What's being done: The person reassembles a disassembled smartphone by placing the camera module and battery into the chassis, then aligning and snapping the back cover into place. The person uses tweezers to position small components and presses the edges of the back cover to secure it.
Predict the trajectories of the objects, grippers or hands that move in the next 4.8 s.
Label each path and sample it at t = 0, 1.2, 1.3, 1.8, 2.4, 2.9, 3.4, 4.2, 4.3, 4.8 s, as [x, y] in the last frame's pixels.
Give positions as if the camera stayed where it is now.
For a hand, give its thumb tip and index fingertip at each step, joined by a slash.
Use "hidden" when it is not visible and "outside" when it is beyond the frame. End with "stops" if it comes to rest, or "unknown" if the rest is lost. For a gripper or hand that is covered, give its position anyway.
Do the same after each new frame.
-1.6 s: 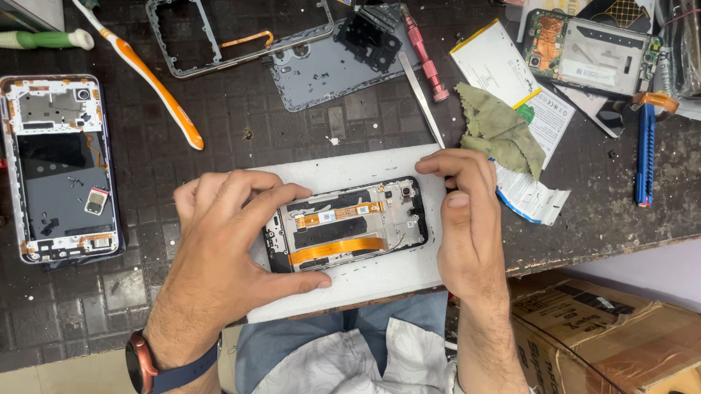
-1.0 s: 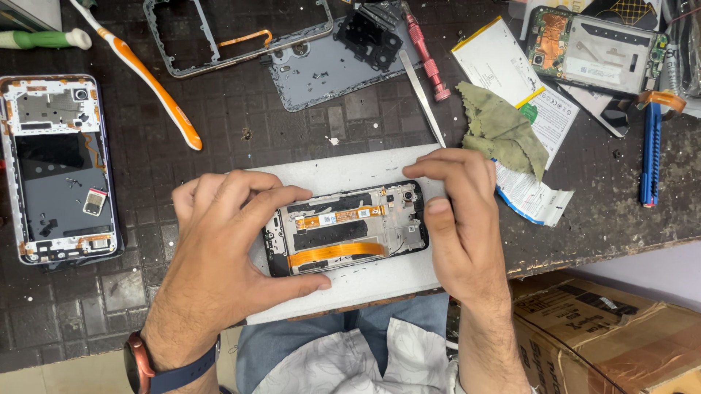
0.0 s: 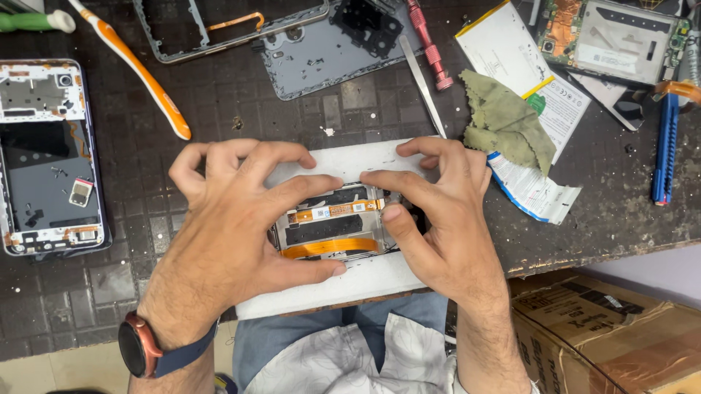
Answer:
left hand: [340, 282]/[333, 197] [341, 284]/[332, 198] [342, 285]/[331, 197] [340, 282]/[331, 194] [338, 283]/[332, 197] [341, 283]/[332, 195] [341, 251]/[332, 197] [304, 209]/[289, 213] [290, 205]/[273, 218] [264, 183]/[235, 175]
right hand: [379, 206]/[370, 179] [387, 206]/[374, 180] [386, 204]/[372, 179] [399, 200]/[377, 178] [459, 189]/[438, 165] [495, 190]/[470, 169] [590, 235]/[578, 228] [470, 19]/[468, 10] outside [397, 23]/outside

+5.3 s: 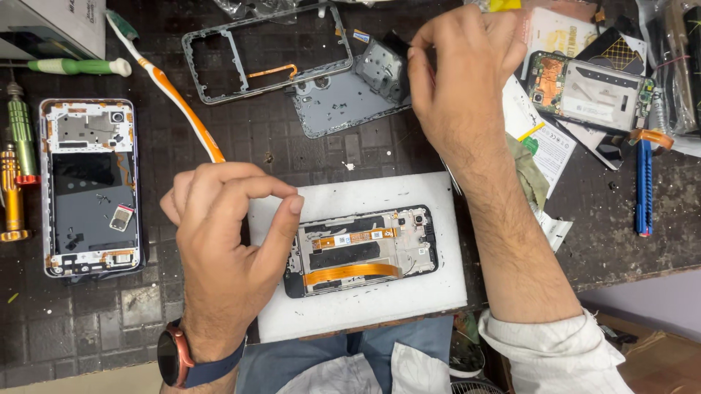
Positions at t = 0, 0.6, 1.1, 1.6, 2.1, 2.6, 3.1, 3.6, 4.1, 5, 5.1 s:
black plastic motherboard and camera cover: [383, 70] [463, 32] [429, 75] [427, 77] [425, 80] stops
tiny dark phone component: hidden hidden hidden hidden hidden [452, 72] [393, 141] [391, 145] [397, 129] [388, 134] [385, 133]
left hand: [301, 201]/[286, 196] [262, 185]/[259, 179] [266, 189]/[255, 184] [270, 194]/[258, 188] [275, 193]/[264, 185] [275, 191]/[264, 183] [282, 198]/[274, 187] [305, 199]/[295, 174] [375, 219]/[354, 195] [357, 158]/[341, 149] [357, 162]/[340, 148]
right hand: [420, 53]/[423, 52] outside [466, 55]/[459, 46] [388, 40]/[385, 29] [380, 41]/[382, 35] [455, 67]/[461, 61] [403, 142]/[401, 137] [393, 154]/[399, 140] [397, 138]/[406, 123] [395, 140]/[394, 123] [390, 140]/[387, 126]

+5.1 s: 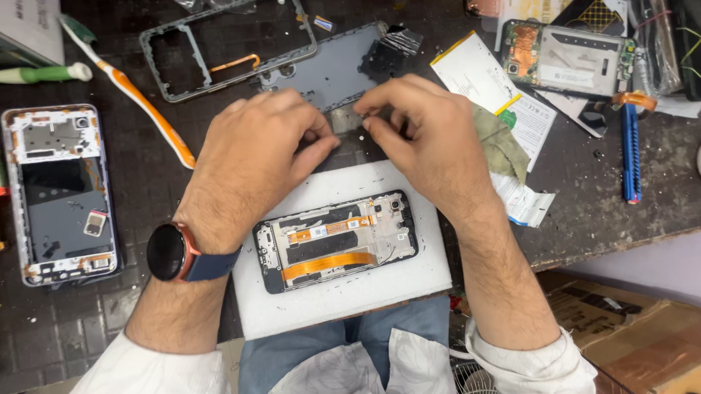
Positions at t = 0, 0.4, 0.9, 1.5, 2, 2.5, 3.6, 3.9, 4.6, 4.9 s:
tiny dark phone component: [360, 115] [351, 125] [354, 122] [364, 117] [388, 91] [387, 91] [437, 195] [431, 207] stops
left hand: [335, 146]/[317, 134] [342, 137]/[335, 127] [347, 135]/[336, 128] [344, 136]/[335, 133] [348, 125]/[332, 133] [353, 131]/[337, 124] [354, 131]/[341, 125] stops
right hand: [366, 122]/[361, 107] [368, 126]/[356, 113] [364, 128]/[362, 110] [371, 123]/[374, 113] [400, 96]/[389, 88] [395, 96]/[392, 89] [437, 200]/[447, 177] [430, 217]/[438, 195] [436, 210]/[437, 201] [432, 209]/[436, 199]

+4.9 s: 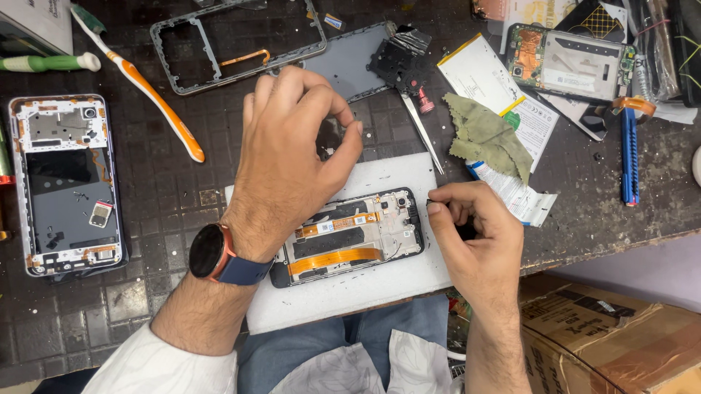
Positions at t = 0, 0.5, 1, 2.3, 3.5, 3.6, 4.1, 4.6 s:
tiny dark phone component: [429, 201] [415, 210] [412, 210] [414, 209] [415, 210] [412, 212] stops
right hand: [432, 206]/[436, 196] [421, 217]/[424, 205] [420, 212]/[419, 200] [418, 205]/[421, 201] [430, 209]/[420, 199] [429, 213]/[419, 204] [427, 217]/[418, 209] [424, 219]/[416, 210]

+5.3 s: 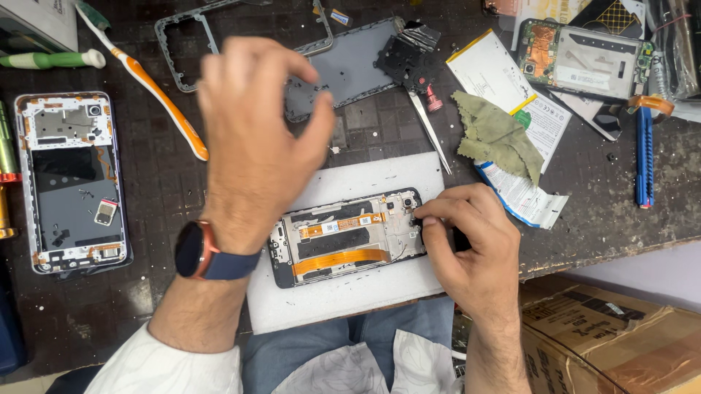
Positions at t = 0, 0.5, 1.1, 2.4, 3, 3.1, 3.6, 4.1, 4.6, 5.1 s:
grey phone mid-frame with orange flex cable: [243, 38] [243, 38] [244, 38] [259, 20] [325, 14] [322, 16] [328, 14] [262, 35] [228, 67] [336, 112]
black plastic motherboard and camera cover: [406, 56] [406, 56] [406, 56] [406, 56] [406, 56] [406, 56] [395, 21] [457, 24] [466, 33] [465, 31]
left hand: [318, 101]/[303, 87] [241, 94]/[225, 71] [239, 83]/[228, 81] [226, 65]/[230, 60] [281, 53]/[269, 59] [279, 56]/[271, 63] [277, 59]/[280, 66] [282, 80]/[273, 74] [298, 103]/[282, 88] [359, 272]/[342, 182]
right hand: [432, 221]/[423, 211] [434, 219]/[425, 209] [434, 217]/[425, 208] [440, 204]/[442, 193] [405, 52]/[432, 19] [403, 54]/[425, 29] [428, 31]/[438, 23] [460, 37]/outside [472, 16]/outside [474, 13]/[486, 4]

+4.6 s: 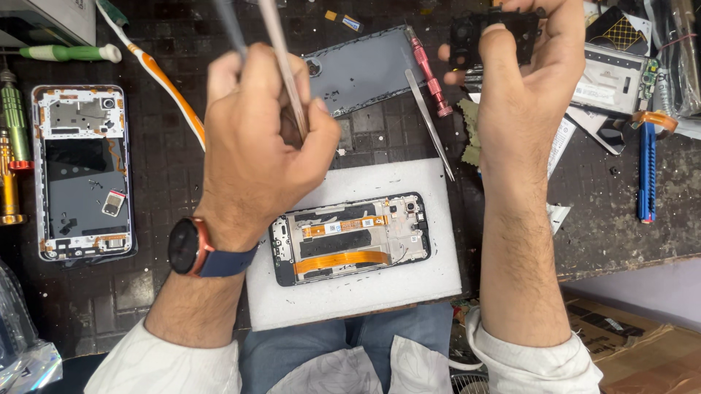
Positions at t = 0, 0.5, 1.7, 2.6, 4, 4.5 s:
grey phone mid-frame with orange flex cable: [268, 60] [361, 111] [368, 111] [372, 107] [375, 108] [376, 111]
black plastic motherboard and camera cover: [493, 39] [491, 38] [413, 230] stops
left hand: [321, 102]/[306, 87] [370, 272]/[357, 182] [394, 252]/[360, 167] [378, 247]/[364, 161] [385, 230]/[367, 156] [383, 215]/[367, 156]
right hand: [494, 26]/[508, 8] [495, 23]/[508, 15] [435, 222]/[447, 197] [421, 224]/[435, 202] [412, 225]/[424, 198] [410, 228]/[420, 206]

